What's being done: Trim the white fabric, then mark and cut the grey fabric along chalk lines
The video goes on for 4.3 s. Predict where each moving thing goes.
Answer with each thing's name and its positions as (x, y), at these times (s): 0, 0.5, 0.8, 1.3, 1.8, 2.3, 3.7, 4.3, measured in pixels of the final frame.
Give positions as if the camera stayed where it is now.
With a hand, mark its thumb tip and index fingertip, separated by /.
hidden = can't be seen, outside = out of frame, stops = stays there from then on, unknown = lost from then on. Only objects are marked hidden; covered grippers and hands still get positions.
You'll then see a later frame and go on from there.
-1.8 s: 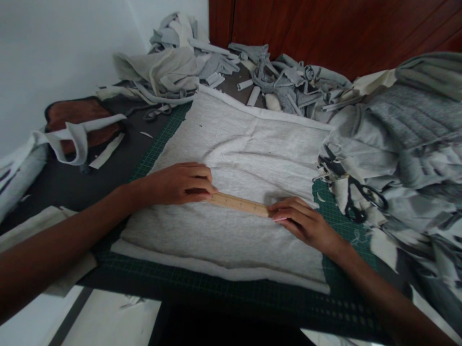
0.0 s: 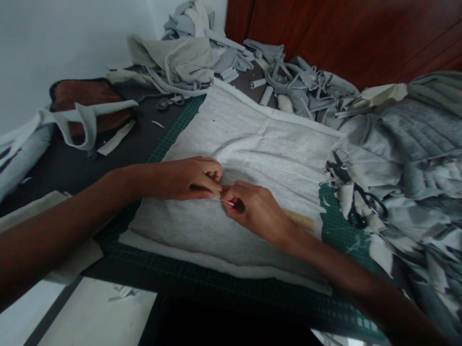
wooden ruler: (249, 202) (251, 203) (250, 202) (248, 203) (245, 202) (252, 204) (217, 193) (234, 199)
pink tailor's chalk: (228, 203) (272, 218) (258, 215) (240, 208) (255, 212) (239, 231) (228, 194) (208, 197)
left hand: (214, 197)/(220, 201) (213, 195)/(230, 196) (211, 200)/(227, 194) (211, 195)/(224, 198) (214, 197)/(227, 197) (213, 198)/(229, 189) (196, 192)/(208, 189) (197, 193)/(197, 195)
right hand: (230, 203)/(228, 209) (270, 218)/(269, 223) (255, 216)/(254, 221) (237, 208)/(237, 213) (251, 212)/(252, 218) (238, 232)/(237, 237) (224, 197)/(222, 198) (207, 196)/(204, 201)

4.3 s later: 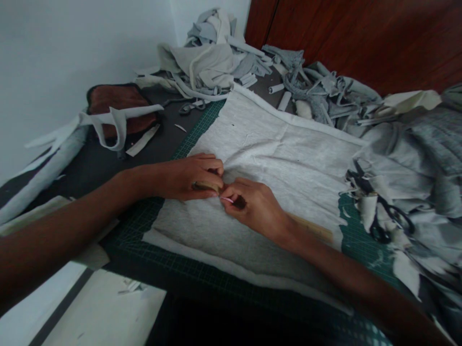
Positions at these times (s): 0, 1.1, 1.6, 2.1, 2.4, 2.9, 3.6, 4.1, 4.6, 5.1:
wooden ruler: (253, 204) (254, 203) (245, 201) (283, 219) (225, 194) (294, 223) (297, 224) (236, 198) (220, 190) (195, 180)
pink tailor's chalk: (227, 200) (235, 238) (234, 205) (212, 192) (238, 204) (217, 196) (213, 193) (250, 210) (238, 204) (206, 189)
left hand: (217, 195)/(216, 197) (209, 189)/(221, 189) (202, 185)/(217, 187) (203, 188)/(201, 191) (204, 188)/(213, 189) (205, 188)/(205, 191) (204, 185)/(206, 190) (198, 185)/(208, 182) (182, 176)/(188, 176) (184, 176)/(185, 177)
right hand: (226, 200)/(224, 204) (236, 241)/(234, 240) (230, 207)/(229, 210) (209, 191)/(208, 195) (236, 204)/(235, 210) (215, 196)/(215, 202) (207, 195)/(208, 199) (244, 212)/(241, 214) (230, 209)/(229, 211) (197, 193)/(198, 195)

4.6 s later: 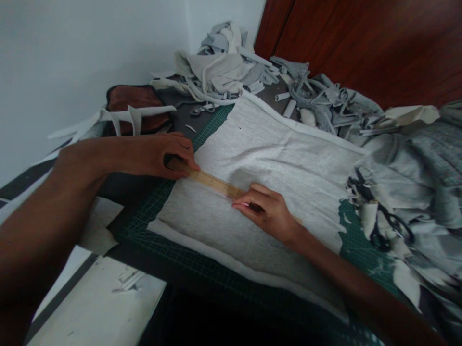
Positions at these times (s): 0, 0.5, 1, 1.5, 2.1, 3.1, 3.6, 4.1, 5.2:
wooden ruler: (225, 188) (202, 178) (218, 184) (270, 209) (253, 200) (223, 179) (232, 174) (248, 166) (248, 166)
pink tailor's chalk: (241, 204) (210, 187) (232, 198) (193, 182) (184, 177) (367, 231) (353, 211) (350, 217) (350, 217)
large black scissors: (380, 208) (380, 208) (380, 208) (380, 208) (380, 208) (380, 208) (380, 208) (370, 203) hidden
left hand: (190, 173)/(195, 173) (192, 173)/(193, 175) (193, 169)/(189, 176) (195, 163)/(189, 173) (188, 163)/(185, 168) (188, 160)/(181, 154) unknown
right hand: (235, 207)/(234, 208) (204, 189)/(204, 192) (224, 198)/(223, 203) (186, 183)/(186, 183) (183, 177)/(185, 176) (370, 231)/(362, 229) (373, 212)/(367, 203) (377, 219)/(377, 211) unknown

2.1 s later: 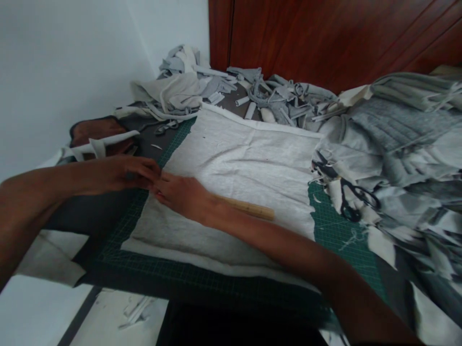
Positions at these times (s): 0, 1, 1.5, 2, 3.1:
wooden ruler: (230, 203) (198, 188) (201, 183) (204, 173) (204, 173)
pink tailor's chalk: (158, 195) (338, 208) (321, 192) (320, 198) (320, 198)
left hand: (155, 182)/(158, 187) (154, 179)/(152, 174) unknown
right hand: (153, 195)/(157, 194) (338, 207)/(334, 208) (336, 190)/(330, 183) (347, 195)/(347, 187) unknown

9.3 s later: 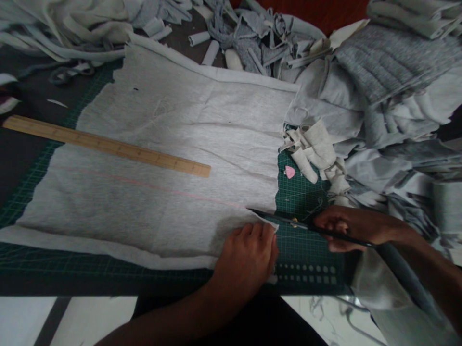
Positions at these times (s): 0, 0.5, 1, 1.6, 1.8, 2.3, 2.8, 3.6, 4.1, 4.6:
large black scissors: (297, 224) (294, 223) (291, 222) (285, 219) (283, 219) (280, 219) (279, 222) (279, 218) hidden hidden
left hand: (266, 237)/(269, 241) (269, 239)/(272, 244) (269, 239)/(271, 244) (269, 238)/(270, 243) (268, 238)/(271, 244) (271, 241)/(272, 244) (274, 241)/(272, 245) (274, 244)/(272, 245) stops

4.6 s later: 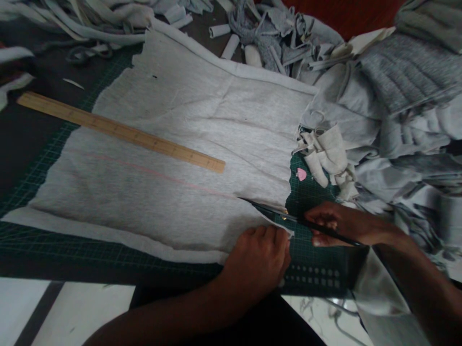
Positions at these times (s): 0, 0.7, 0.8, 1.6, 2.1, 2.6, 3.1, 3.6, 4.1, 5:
large black scissors: hidden (287, 216) (287, 216) (289, 217) (282, 218) (274, 216) (271, 215) (270, 215) (268, 212) (270, 208)
left hand: (281, 244)/(280, 246) (282, 244)/(280, 246) (282, 244)/(280, 246) (282, 243)/(280, 247) (286, 248)/(283, 250) (291, 250)/(288, 252) (290, 252)/(286, 253) (290, 252)/(286, 255) (288, 253)/(286, 253) (287, 252)/(284, 251)

